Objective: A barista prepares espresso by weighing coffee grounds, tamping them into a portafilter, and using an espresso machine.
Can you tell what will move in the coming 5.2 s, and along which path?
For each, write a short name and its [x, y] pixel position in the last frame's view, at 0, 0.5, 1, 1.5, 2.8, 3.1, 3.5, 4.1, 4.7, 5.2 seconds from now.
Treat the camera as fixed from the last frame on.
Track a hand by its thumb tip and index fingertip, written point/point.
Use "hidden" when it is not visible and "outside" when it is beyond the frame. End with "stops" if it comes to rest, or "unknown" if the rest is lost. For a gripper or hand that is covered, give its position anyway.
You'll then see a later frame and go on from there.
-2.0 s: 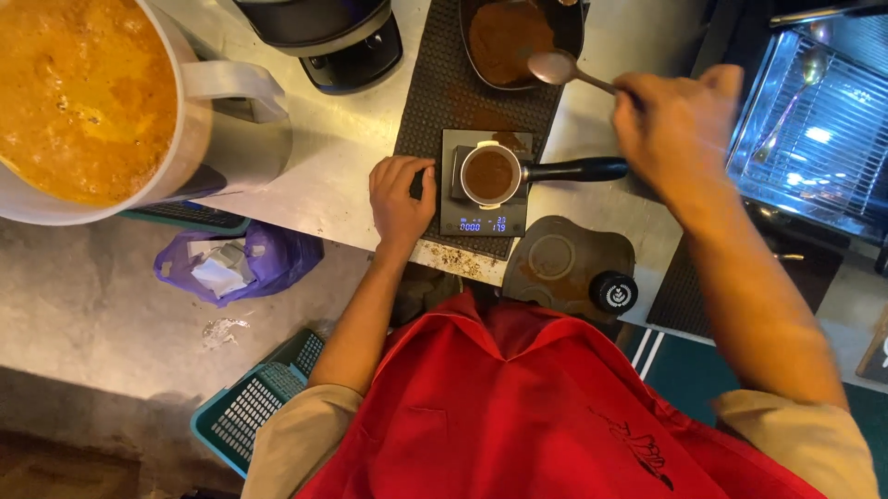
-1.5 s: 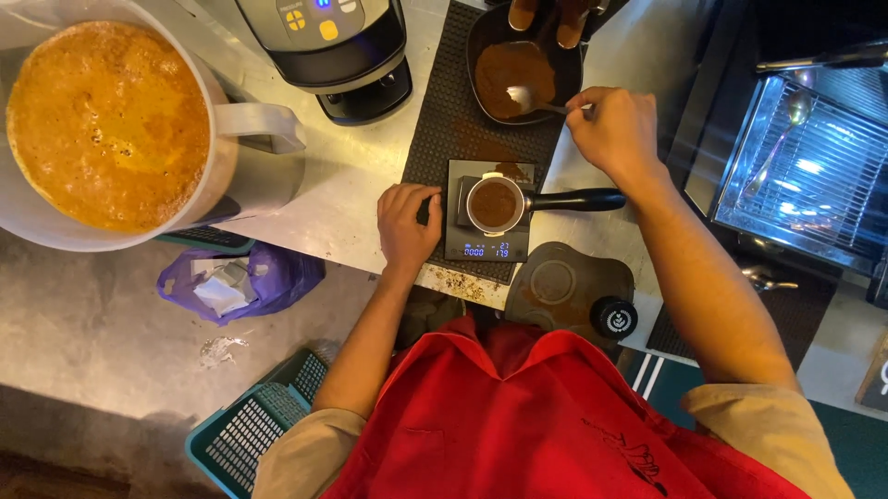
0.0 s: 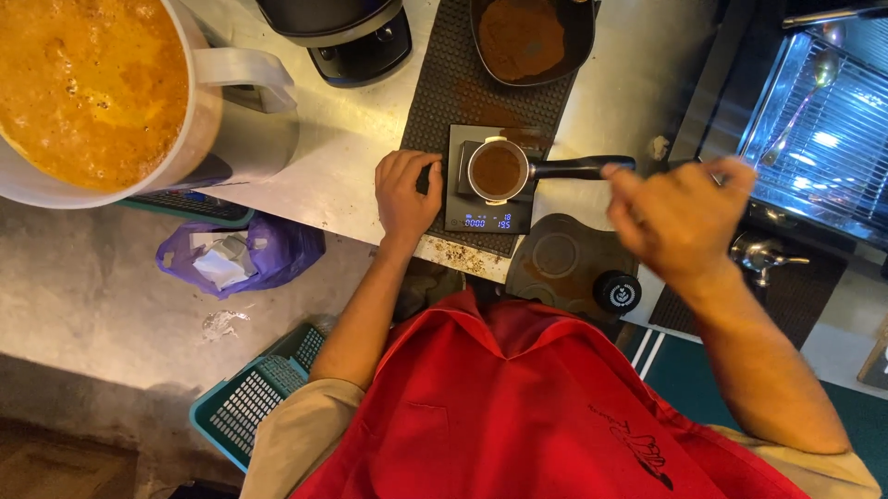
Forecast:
metal spoon: hidden [559, 56] [550, 54] [550, 158] hidden hidden hidden hidden hidden hidden
black-handled portafilter with coffee grounds: [536, 169] [536, 169] [536, 169] [536, 169] [594, 316] [531, 335] [533, 335] [544, 339] stops
round black coffee distributor with logo: [617, 292] [617, 292] [617, 292] [617, 292] [617, 292] [617, 292] [617, 292] [618, 290] [544, 322] [544, 311]
metal dosing ring: [497, 171] [497, 171] [497, 171] [497, 171] [584, 274] [533, 298] [543, 308] [555, 257] stops
left hand: [435, 163]/[440, 159] [435, 163]/[440, 159] [436, 163]/[440, 159] [433, 164]/[439, 160] [475, 310]/[485, 301] [535, 346]/[553, 305] [534, 344]/[575, 299] [597, 317]/[635, 281] [531, 349]/[560, 306] [548, 342]/[547, 296]
right hand: [618, 173]/[615, 178] [602, 68]/[592, 69] [593, 65]/[584, 66] [615, 171]/[601, 168] [590, 326]/[580, 352] [523, 345]/[505, 357] [525, 343]/[508, 356] [540, 347]/[527, 361] stops

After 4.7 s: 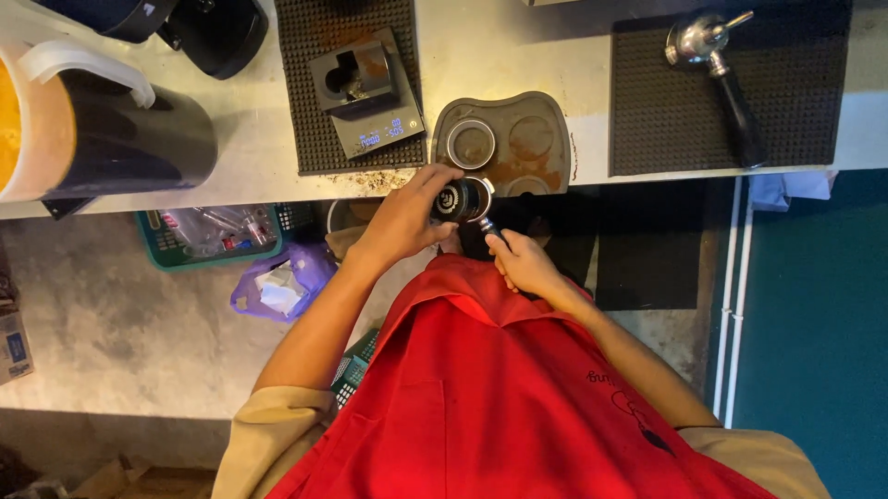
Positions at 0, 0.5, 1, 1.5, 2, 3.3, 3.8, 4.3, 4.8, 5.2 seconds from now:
black-handled portafilter with coffee grounds: [486, 225] [485, 224] [487, 225] [488, 222] [483, 225] [179, 38] [206, 61] outside outside outside
round black coffee distributor with logo: [455, 201] [464, 196] [471, 196] [474, 193] [542, 160] stops
left hand: [451, 232]/[462, 178] [475, 223]/[461, 179] [464, 224]/[473, 211] [474, 224]/[497, 176] [512, 216]/[506, 183] [313, 128]/[296, 114] [293, 134]/[289, 121] [579, 119]/[585, 113] [743, 112]/[741, 106] [757, 81]/[760, 67]
right hand: [489, 237]/[490, 259] [490, 237]/[491, 259] [490, 238]/[491, 259] [496, 235]/[498, 255] [497, 235]/[511, 258] [183, 39]/[200, 64] [223, 95]/[253, 111] outside outside outside

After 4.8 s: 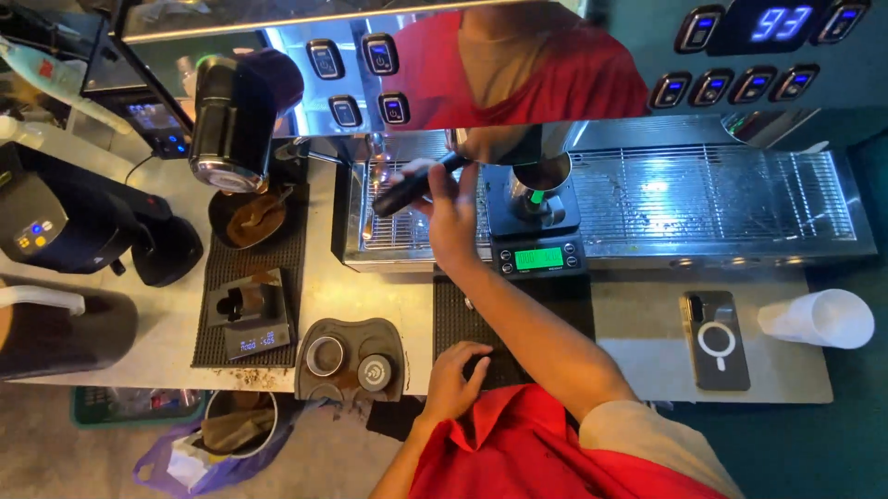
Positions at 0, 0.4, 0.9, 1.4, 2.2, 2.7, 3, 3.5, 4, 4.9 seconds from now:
black-handled portafilter with coffee grounds: [433, 172] [516, 199] [573, 199] stops
empty black-handled portafilter: [502, 327] [502, 327] [502, 327] [502, 327] [502, 327] [502, 327] [504, 321] [374, 363] [258, 313] [250, 293]
metal dosing ring: [325, 355] [325, 355] [325, 355] [325, 355] [325, 355] [325, 355] [325, 355] [299, 356] [233, 303] [214, 301]
black scale with green display: [536, 233] [534, 235] [533, 237] [499, 237] stops
left hand: [487, 359]/[493, 351] [492, 339]/[498, 327] [519, 275]/[539, 285] [481, 276]/[499, 284] [492, 318]/[504, 314] [477, 356]/[480, 345] [387, 375]/[389, 361] [318, 376]/[307, 334] [224, 344]/[192, 284] [191, 343]/[163, 313]
right hand: [443, 176]/[459, 149] [518, 179]/[481, 183] [598, 162]/[589, 203] [530, 250]/[542, 218] [682, 207]/[738, 170] [554, 319]/[554, 317] [506, 353]/[521, 330] [378, 375]/[385, 363] [251, 325]/[262, 307] [278, 367]/[277, 335]

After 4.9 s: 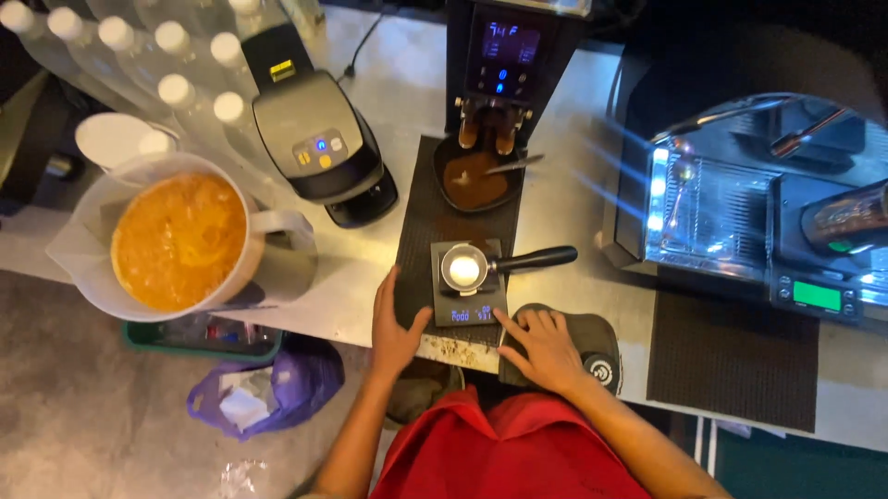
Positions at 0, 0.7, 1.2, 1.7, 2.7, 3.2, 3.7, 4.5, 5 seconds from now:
left hand: [428, 308]/[396, 268] [610, 366]/[618, 361] [755, 374]/[744, 336] [738, 360]/[725, 334] [739, 356]/[729, 331] [734, 353]/[725, 330] stops
right hand: [500, 348]/[497, 313] [662, 339]/[656, 332] [764, 364]/[772, 334] [752, 361]/[762, 334] [752, 352]/[760, 323] [755, 352]/[761, 326] stops

